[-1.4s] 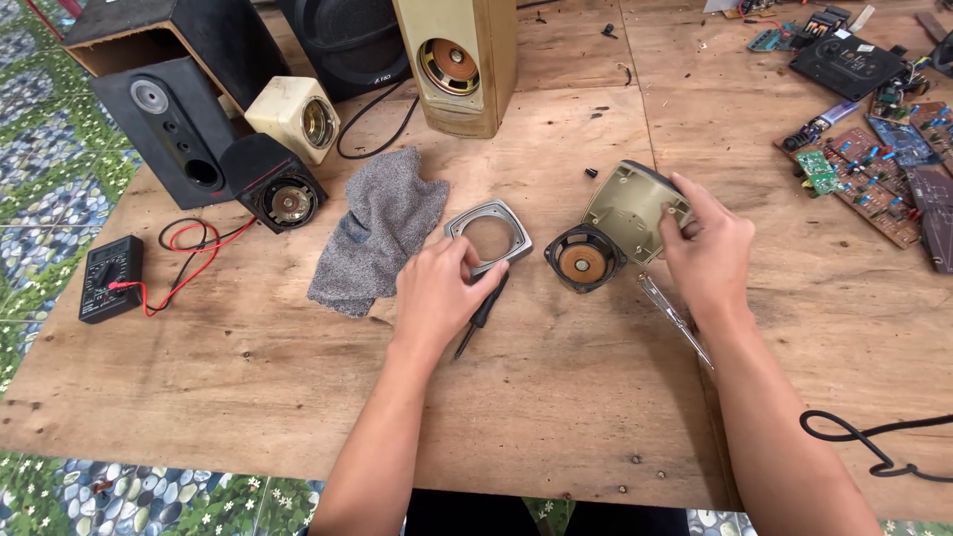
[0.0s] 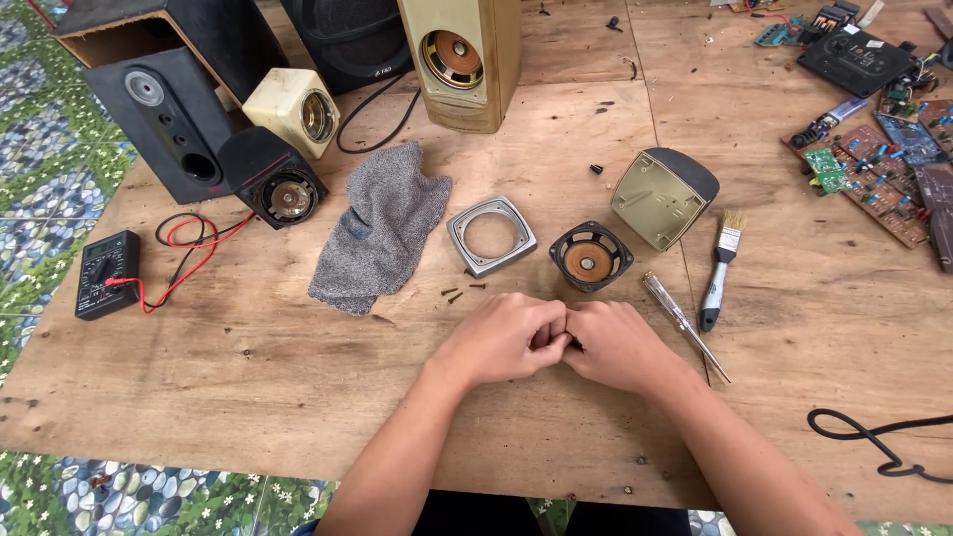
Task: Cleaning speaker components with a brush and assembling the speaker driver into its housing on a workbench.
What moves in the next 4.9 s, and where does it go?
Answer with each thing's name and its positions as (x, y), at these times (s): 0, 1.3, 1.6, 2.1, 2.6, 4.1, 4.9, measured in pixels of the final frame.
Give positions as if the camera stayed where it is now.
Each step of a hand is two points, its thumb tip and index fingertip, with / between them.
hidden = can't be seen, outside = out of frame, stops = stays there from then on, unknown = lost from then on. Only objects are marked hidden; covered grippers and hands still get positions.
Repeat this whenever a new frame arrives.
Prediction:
black and beige speaker housing: (663, 197) (633, 200) (626, 234) (618, 227) (647, 227) (643, 213) (727, 173)
small speaker driver with orange cone: (590, 258) (597, 228) (609, 227) (615, 230) (635, 220) (620, 212) (617, 236)
silver square speaker frame: (490, 235) (490, 235) (490, 235) (505, 232) (641, 210) (488, 227) (504, 232)
left hand: (564, 343)/(549, 343) (630, 259)/(572, 161) (647, 253)/(584, 157) (528, 278)/(498, 190) (672, 258)/(608, 156) (592, 222)/(584, 196) (589, 254)/(594, 255)
right hand: (567, 342)/(583, 344) (652, 205)/(668, 194) (669, 207)/(638, 226) (676, 211)/(648, 224) (722, 188)/(636, 208) (635, 265)/(671, 169) (696, 223)/(786, 146)

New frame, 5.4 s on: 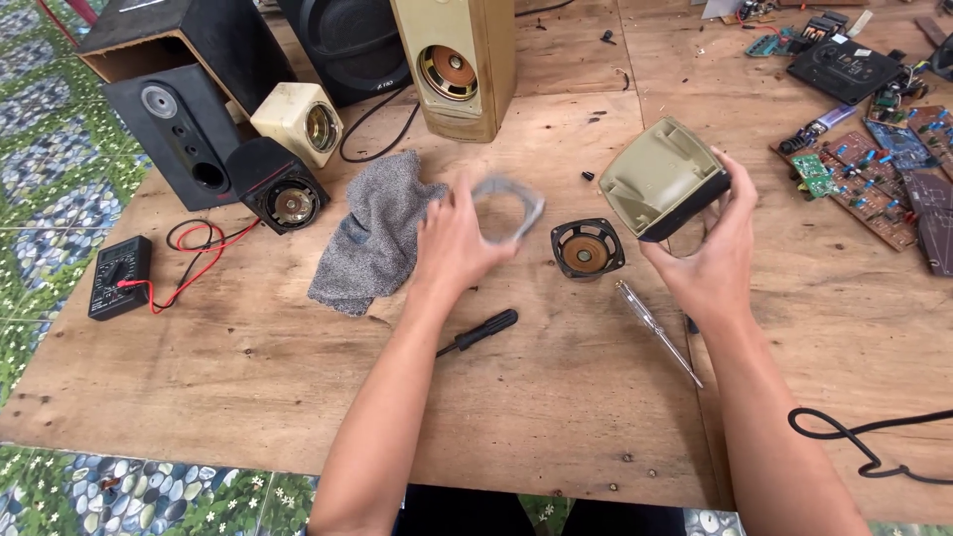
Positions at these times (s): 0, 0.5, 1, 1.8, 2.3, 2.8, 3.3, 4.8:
black and beige speaker housing: (664, 180) (661, 182) (689, 180) (635, 206) (622, 207) (640, 201) (640, 207) (641, 235)
small speaker driver with orange cone: (587, 250) (587, 250) (548, 216) (621, 177) (571, 214) (543, 239) (544, 243) (458, 198)
silver square speaker frame: (503, 211) (648, 176) (674, 170) (627, 186) (586, 207) (552, 237) (553, 255) (534, 253)
left hand: (518, 248)/(465, 178) (667, 246)/(568, 117) (573, 250)/(539, 194) (620, 198)/(565, 130) (614, 266)/(562, 163) (565, 289)/(532, 202) (560, 274)/(527, 217) (501, 208)/(406, 159)
right hand: (638, 235)/(724, 155) (625, 243)/(706, 170) (640, 233)/(729, 169) (595, 254)/(674, 186) (611, 257)/(647, 175) (643, 253)/(678, 164) (639, 258)/(680, 171) (529, 297)/(536, 283)

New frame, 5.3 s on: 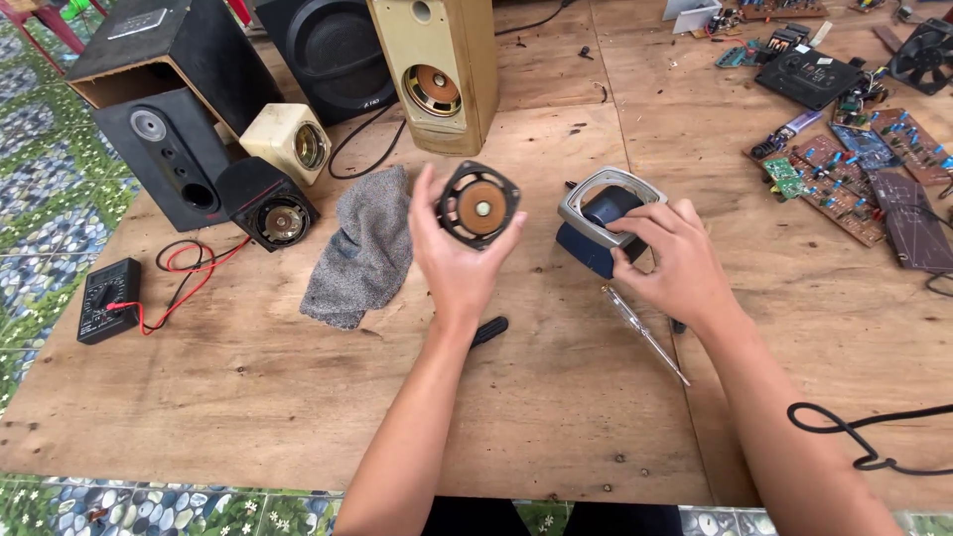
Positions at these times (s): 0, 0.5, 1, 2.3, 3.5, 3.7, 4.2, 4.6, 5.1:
black and beige speaker housing: (599, 235) (599, 235) (599, 235) (599, 235) (599, 235) (599, 235) (599, 235) (599, 235) (590, 207)
small speaker driver with orange cone: (479, 205) (628, 181) (624, 187) (621, 190) (645, 206) (667, 251) (673, 243) (512, 227) (473, 236)
silver square speaker frame: (612, 205) (639, 224) (628, 220) (664, 168) (726, 142) (701, 176) (732, 175) (609, 230) (561, 295)
left hand: (522, 218)/(424, 166) (671, 196)/(602, 145) (616, 130)/(580, 128) (668, 228)/(581, 120) (645, 246)/(573, 140) (650, 240)/(647, 200) (680, 265)/(658, 185) (534, 254)/(474, 173) (604, 212)/(559, 165)
right hand: (617, 249)/(614, 229) (617, 253)/(662, 203) (611, 255)/(684, 181) (646, 211)/(740, 176) (705, 194)/(799, 160) (710, 203)/(773, 193) (749, 203)/(803, 191) (611, 263)/(651, 205) (585, 275)/(606, 232)

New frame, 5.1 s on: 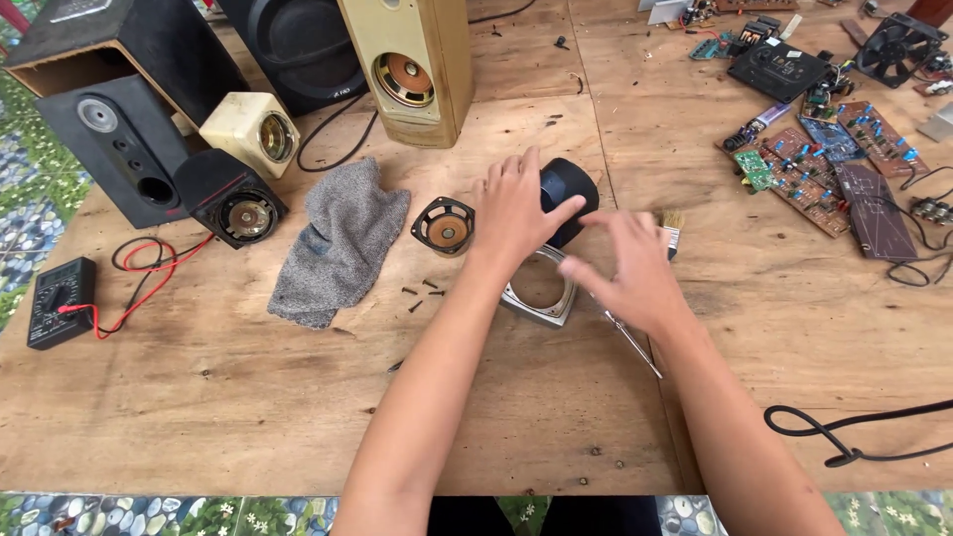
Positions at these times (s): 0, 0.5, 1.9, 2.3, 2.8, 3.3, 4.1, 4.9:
black and beige speaker housing: (563, 198) (602, 198) (606, 215) (610, 219) (619, 211) (624, 214) (615, 219) (598, 207)
small speaker driver with orange cone: (445, 228) (445, 228) (608, 158) (620, 164) (633, 153) (638, 159) (626, 154) (526, 230)
silver square speaker frame: (539, 286) (539, 286) (539, 286) (539, 286) (539, 286) (609, 133) (636, 151) (518, 202)
left hand: (579, 202)/(534, 154) (583, 174)/(579, 186) (660, 156)/(597, 128) (651, 122)/(595, 121) (585, 287)/(513, 215) (650, 186)/(543, 42) (659, 159)/(556, 69) (552, 216)/(518, 170)
right hand: (560, 266)/(582, 223) (619, 214)/(633, 179) (558, 258)/(629, 185) (565, 262)/(640, 192) (581, 251)/(662, 185) (576, 251)/(661, 189) (575, 251)/(658, 186) (562, 259)/(634, 185)

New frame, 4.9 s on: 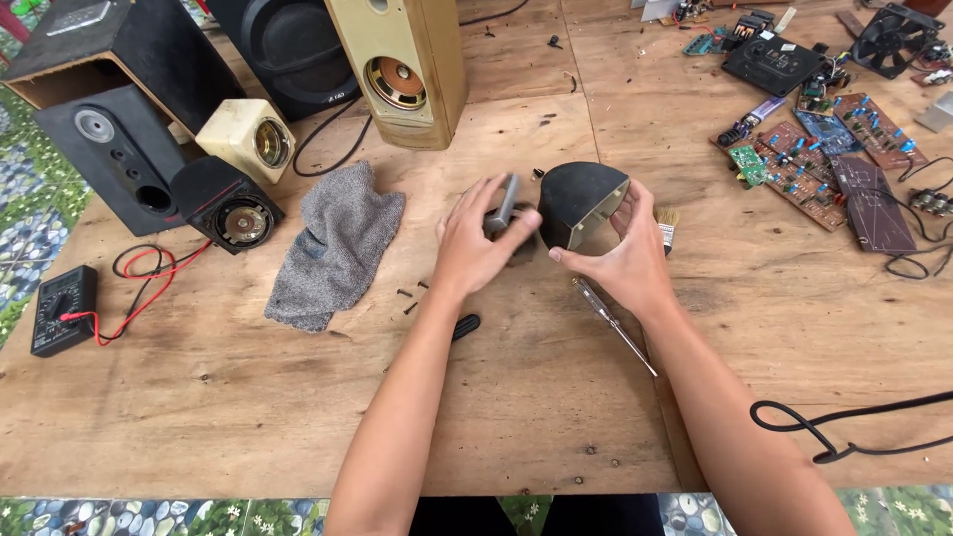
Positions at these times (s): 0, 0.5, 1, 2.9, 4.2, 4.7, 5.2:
black and beige speaker housing: (584, 207) (621, 203) (610, 194) (602, 206) stops
small speaker driver with orange cone: (515, 231) (520, 239) (504, 245) stops
silver square speaker frame: (506, 204) (489, 211) (482, 181) stops
left hand: (539, 217)/(506, 172) (550, 277)/(515, 251) (514, 279)/(483, 214) (703, 530)/(709, 515) unknown
right hand: (552, 260)/(621, 184) (587, 234)/(675, 172) (569, 223)/(668, 144) (564, 257)/(560, 258) unknown

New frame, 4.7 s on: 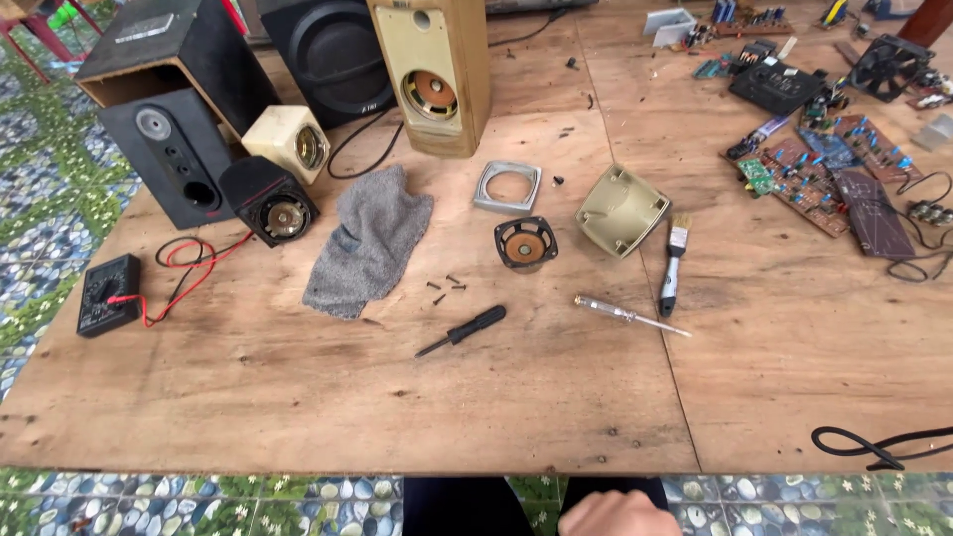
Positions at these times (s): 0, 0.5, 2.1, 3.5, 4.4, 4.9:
right hand: (637, 534)/(632, 528) (638, 337)/(624, 339) (410, 435)/(402, 437) (567, 234)/(553, 223) (555, 249)/(546, 246) (487, 330)/(476, 301)

